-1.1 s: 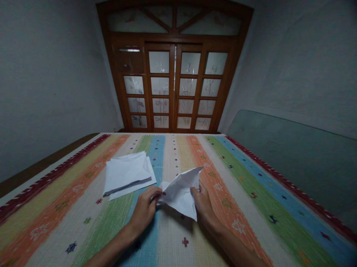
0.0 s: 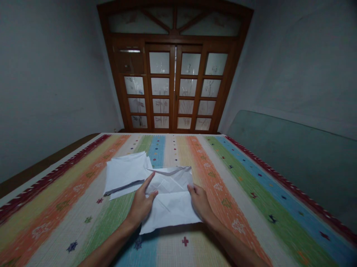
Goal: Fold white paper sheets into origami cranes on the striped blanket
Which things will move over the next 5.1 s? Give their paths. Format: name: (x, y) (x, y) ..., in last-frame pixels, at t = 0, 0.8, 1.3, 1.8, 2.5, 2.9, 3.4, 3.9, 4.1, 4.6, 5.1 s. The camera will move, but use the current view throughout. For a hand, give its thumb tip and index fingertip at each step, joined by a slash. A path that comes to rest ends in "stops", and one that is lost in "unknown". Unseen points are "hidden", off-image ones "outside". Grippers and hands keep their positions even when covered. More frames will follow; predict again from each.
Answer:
creased white paper sheet: (170, 199) (171, 203) (159, 181) (144, 174) (128, 167) (127, 170) (127, 170) (127, 170) (127, 170) (126, 168) (138, 174)
left hand: (155, 190)/(155, 173) (166, 200)/(170, 190) (143, 177)/(145, 164) unknown
right hand: (188, 184)/(187, 193) (175, 199)/(173, 186) (181, 190)/(180, 179) (179, 191)/(178, 184) (180, 193)/(178, 187) (178, 197)/(178, 186) (175, 219)/(176, 190) (177, 219)/(174, 191) unknown

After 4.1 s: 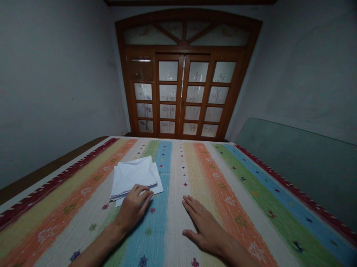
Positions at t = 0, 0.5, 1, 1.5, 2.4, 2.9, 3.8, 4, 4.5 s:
creased white paper sheet: (134, 175) (133, 174) (146, 181) (171, 212) (175, 201) (178, 195) (178, 196) stops
left hand: (151, 196)/(154, 195) (136, 188)/(139, 185) (147, 198)/(153, 194) (168, 250)/(176, 228) (156, 221)/(169, 213) (158, 198)/(158, 186) (165, 213)/(171, 201) (162, 207)/(167, 203) (161, 208)/(165, 203)

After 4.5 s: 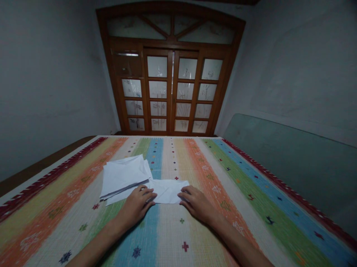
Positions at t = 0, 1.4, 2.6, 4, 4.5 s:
creased white paper sheet: (168, 191) (168, 190) (177, 201) (174, 205) (170, 205)
stack of white paper sheets: (125, 177) (126, 177) (155, 172) (166, 171) (166, 171)
left hand: (154, 202)/(157, 197) (148, 192)/(151, 185) (157, 185)/(164, 183) (157, 205)/(163, 203) (158, 212)/(164, 202)
right hand: (182, 202)/(178, 198) (188, 194)/(186, 196) (202, 190)/(197, 193) (190, 194)/(186, 195) (177, 217)/(168, 204)

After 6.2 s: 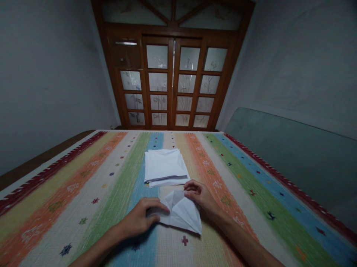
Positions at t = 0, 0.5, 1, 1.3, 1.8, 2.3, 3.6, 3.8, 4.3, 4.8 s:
creased white paper sheet: (178, 210) (173, 205) (169, 200) (169, 200) (171, 200) (171, 200) (168, 212) stops
left hand: (160, 218)/(169, 214) (162, 214)/(169, 201) (162, 209)/(165, 194) (164, 215)/(165, 198) (169, 210)/(167, 198) (169, 212)/(168, 198) (155, 211)/(167, 199) (153, 211)/(167, 204) (154, 213)/(164, 208) (156, 207)/(162, 207)
right hand: (184, 195)/(185, 190) (179, 194)/(176, 193) (175, 202)/(173, 194) (175, 202)/(176, 192) (171, 211)/(173, 188) (172, 208)/(174, 188) (182, 208)/(168, 200) (185, 206)/(171, 200) (183, 219)/(172, 205) (179, 219)/(173, 206)

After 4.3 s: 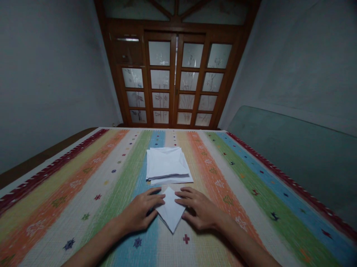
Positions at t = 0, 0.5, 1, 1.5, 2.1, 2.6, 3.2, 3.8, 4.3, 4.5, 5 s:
left hand: (155, 211)/(165, 206) (158, 205)/(164, 205) (158, 196)/(159, 198) (158, 198)/(163, 194) (163, 199)/(166, 187) (164, 198)/(159, 201) (166, 201)/(162, 203) (167, 202)/(163, 207) (165, 202)/(163, 199) (167, 206)/(164, 206) (172, 222)/(171, 218)
right hand: (185, 217)/(173, 203) (181, 218)/(175, 204) (183, 198)/(176, 194) (181, 195)/(174, 191) (180, 196)/(176, 185) (180, 194)/(177, 186) (178, 206)/(174, 189) (175, 206)/(171, 191) (176, 205)/(168, 193) (177, 205)/(170, 203) (179, 203)/(172, 205)

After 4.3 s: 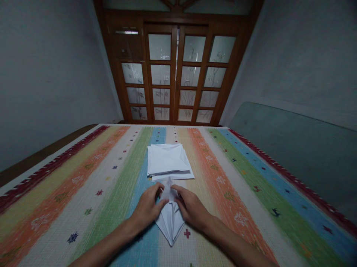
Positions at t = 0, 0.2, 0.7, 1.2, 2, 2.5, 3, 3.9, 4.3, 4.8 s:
creased white paper sheet: (170, 211) (171, 211) (172, 206) (173, 205) (171, 209) (172, 208) (174, 209) (170, 205) stops
left hand: (166, 198)/(164, 195) (168, 202)/(165, 201) (173, 217)/(172, 213) (176, 220)/(173, 219) (160, 200)/(168, 202) (165, 204)/(170, 203) (171, 204)/(172, 195) (165, 199)/(167, 188) (162, 201)/(171, 190) (162, 210)/(168, 198)
right hand: (177, 201)/(169, 189) (178, 201)/(171, 199) (180, 199)/(173, 201) (179, 200)/(174, 201) (185, 205)/(176, 204) (180, 201)/(179, 196) (177, 194)/(178, 193) (177, 213)/(169, 204) (186, 206)/(174, 199) (184, 205)/(174, 197)

